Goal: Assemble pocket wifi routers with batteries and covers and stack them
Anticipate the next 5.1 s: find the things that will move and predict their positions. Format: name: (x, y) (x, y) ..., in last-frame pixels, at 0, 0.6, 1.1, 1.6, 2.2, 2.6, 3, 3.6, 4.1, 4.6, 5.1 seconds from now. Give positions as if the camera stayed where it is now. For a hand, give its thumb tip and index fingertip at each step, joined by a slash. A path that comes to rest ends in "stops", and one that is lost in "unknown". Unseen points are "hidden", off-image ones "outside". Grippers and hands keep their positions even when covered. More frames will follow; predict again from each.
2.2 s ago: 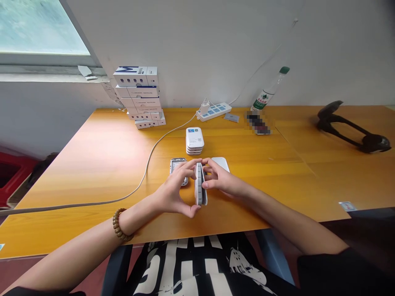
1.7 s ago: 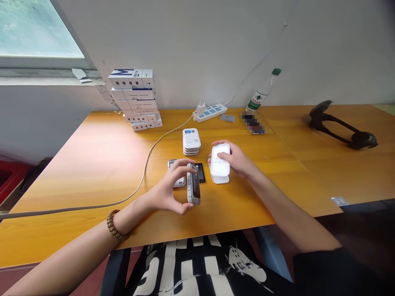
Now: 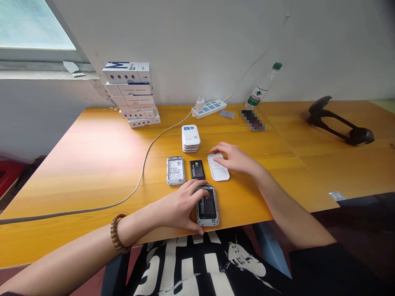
white pocket wifi router: (207, 206) (209, 206) (209, 206) (210, 210) (188, 171) (176, 165) (175, 167) (175, 169) (175, 170) (175, 170) (173, 166)
black battery: (208, 204) (209, 201) (210, 203) (214, 205) (200, 173) (201, 165) (199, 167) (197, 171) stops
left hand: (203, 235)/(208, 198) (206, 230)/(209, 188) (207, 232)/(209, 189) (206, 235)/(212, 194) (189, 191)/(183, 156) (177, 181)/(176, 153) (173, 184)/(177, 154) (175, 186)/(183, 158) (174, 186)/(183, 159) (175, 185)/(182, 158) (174, 182)/(180, 155)
right hand: (214, 159)/(209, 157) (209, 186)/(209, 191) (210, 189)/(211, 193) (212, 200)/(219, 196) (203, 175)/(201, 172) (199, 161)/(200, 154) (200, 164)/(196, 156) (197, 180)/(189, 160) (196, 180)/(187, 159) (198, 173)/(191, 158) (193, 149)/(181, 127)

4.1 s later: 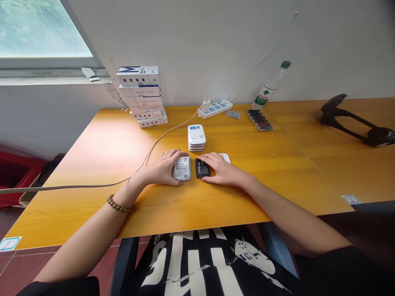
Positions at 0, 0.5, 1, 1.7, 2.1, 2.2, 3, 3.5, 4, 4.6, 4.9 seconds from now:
white pocket wifi router: (196, 135) (196, 135) (196, 135) (197, 161) (198, 170) (199, 172) (198, 175) (198, 176) (199, 176) (199, 180) (192, 174)
white router back cover: hidden hidden hidden hidden hidden hidden hidden hidden (202, 176) (204, 180) (210, 175)
left hand: (181, 183)/(189, 157) (182, 182)/(189, 157) (181, 180)/(187, 154) (202, 187)/(193, 150) (205, 192)/(196, 158) (205, 194)/(198, 161) (205, 195)/(202, 164) (206, 196)/(200, 166) (203, 202)/(199, 163) (203, 207)/(197, 170) (195, 199)/(187, 167)
right hand: (202, 179)/(194, 158) (204, 172)/(198, 157) (200, 149)/(188, 126) (196, 185)/(196, 153) (206, 191)/(196, 157) (208, 189)/(197, 154) (208, 196)/(199, 157) (204, 197)/(199, 157) (203, 205)/(198, 154) (203, 206)/(198, 158) (208, 202)/(205, 154)

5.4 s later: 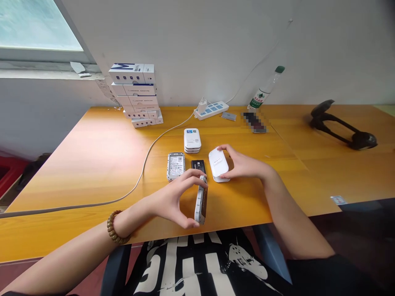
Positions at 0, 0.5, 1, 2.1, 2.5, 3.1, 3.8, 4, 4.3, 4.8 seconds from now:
white pocket wifi router: (201, 200) (202, 209) (201, 207) (198, 186) (185, 164) (176, 155) (175, 155) (175, 156) (177, 159) (175, 164)
black battery: (204, 201) (204, 205) (203, 208) (203, 184) (201, 165) (198, 169) (197, 170) stops
left hand: (197, 230)/(208, 190) (198, 239)/(210, 200) (194, 234)/(208, 199) (199, 214)/(196, 175) (188, 186)/(179, 152) (177, 168)/(169, 144) (177, 167)/(169, 144) (175, 167)/(168, 144) (177, 173)/(172, 146) (170, 147)/(172, 145)
right hand: (219, 178)/(217, 151) (222, 181)/(215, 156) (220, 184)/(211, 152) (204, 172)/(205, 172) (210, 163)/(216, 157) (201, 162)/(198, 159) (201, 182)/(192, 159) (197, 180)/(193, 149) (181, 178)/(181, 134) (177, 180)/(172, 143)

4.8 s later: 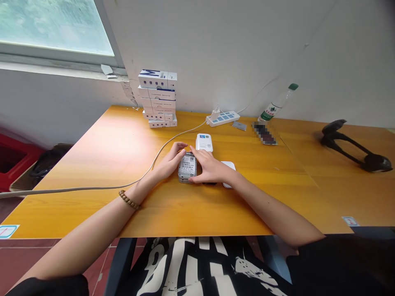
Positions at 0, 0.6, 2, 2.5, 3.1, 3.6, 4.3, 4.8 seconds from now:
white pocket wifi router: (188, 165) (188, 166) (196, 168) stops
white pocket wifi router: (204, 142) (204, 142) (200, 167) stops
white router back cover: hidden hidden hidden hidden (203, 170) (210, 173) (229, 170) (229, 173)
left hand: (185, 149)/(186, 147) (188, 152)/(190, 151) (204, 186)/(206, 156) (204, 188)/(207, 160) (203, 189)/(202, 156) (204, 196)/(205, 161) (199, 185)/(198, 154) (200, 186)/(199, 155)
right hand: (188, 181)/(186, 145) (190, 168)/(190, 141) (205, 186)/(201, 149) (204, 190)/(203, 153) (201, 195)/(204, 149) (207, 194)/(204, 151) (232, 186)/(232, 165) (233, 189)/(228, 159)

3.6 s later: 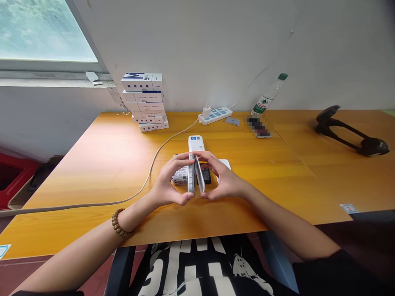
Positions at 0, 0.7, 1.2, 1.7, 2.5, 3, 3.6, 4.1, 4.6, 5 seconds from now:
white pocket wifi router: (191, 173) (188, 171) (189, 172) (189, 172) (194, 179) (195, 183) (185, 166) (178, 156) stops
white router back cover: (199, 174) (223, 168) (224, 171) (223, 172) (225, 162) stops
black battery: hidden (192, 170) (193, 171) (192, 172) (197, 177) (201, 181) (200, 169) (204, 170) stops
left hand: (195, 198)/(195, 162) (190, 187)/(187, 156) (191, 188)/(189, 157) (191, 189)/(190, 158) (196, 207)/(192, 165) (197, 211)/(196, 168) (189, 191)/(182, 155) (179, 167)/(173, 144) stops
right hand: (199, 196)/(193, 152) (228, 184)/(226, 162) (228, 187)/(222, 157) (225, 189)/(218, 153) (198, 170)/(196, 164) (201, 172)/(199, 168) (206, 168)/(216, 163) (203, 164)/(204, 160) (205, 184)/(195, 162) (207, 184)/(194, 164)

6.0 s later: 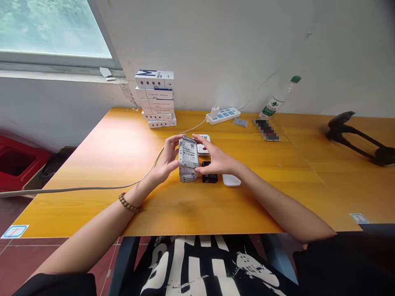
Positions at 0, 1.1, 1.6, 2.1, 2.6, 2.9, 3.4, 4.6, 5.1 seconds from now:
white pocket wifi router: (188, 153) (187, 162) (188, 162) (185, 169) stops
white pocket wifi router: (204, 144) (204, 144) (204, 144) (203, 144) (204, 142) (194, 160) (192, 164) (197, 167) (201, 173)
left hand: (179, 162)/(182, 139) (175, 146)/(186, 144) (179, 145)/(187, 146) (180, 146)/(188, 147) (193, 169)/(186, 144) (197, 186)/(192, 148) (202, 188)/(199, 153) (200, 193)/(194, 154) (202, 199)/(193, 157)
right hand: (194, 172)/(189, 136) (193, 179)/(185, 147) (193, 179)/(187, 145) (202, 157)/(199, 137) (200, 163)/(206, 136) (192, 188)/(199, 153) (200, 182)/(190, 145) (199, 195)/(194, 145) (203, 197)/(195, 156)

